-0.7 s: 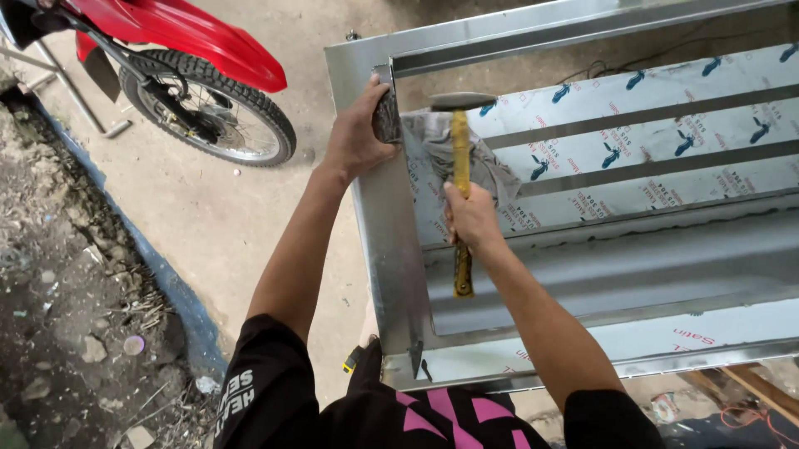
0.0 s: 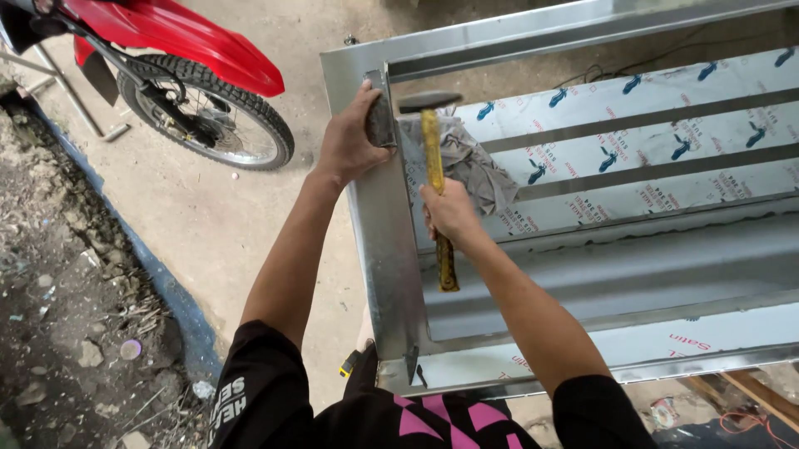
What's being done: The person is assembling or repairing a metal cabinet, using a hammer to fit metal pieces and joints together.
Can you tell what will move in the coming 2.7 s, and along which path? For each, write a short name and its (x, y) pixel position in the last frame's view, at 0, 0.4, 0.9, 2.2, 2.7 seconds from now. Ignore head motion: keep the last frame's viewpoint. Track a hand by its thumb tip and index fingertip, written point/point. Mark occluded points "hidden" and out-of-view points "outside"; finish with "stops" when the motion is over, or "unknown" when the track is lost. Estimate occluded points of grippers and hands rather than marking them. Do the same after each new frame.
yellow-handled hammer: (436, 171) (444, 150) (437, 140) (453, 125) (452, 144)
small dark metal block: (381, 121) (378, 108) (377, 100) (377, 94) (381, 104)
left hand: (391, 149)/(379, 88) (390, 138)/(376, 75) (390, 132)/(374, 65) (389, 126)/(374, 59) (391, 131)/(378, 67)
right hand: (429, 182)/(436, 195) (426, 168)/(434, 182) (429, 154)/(434, 169) (433, 145)/(439, 160) (434, 165)/(439, 176)

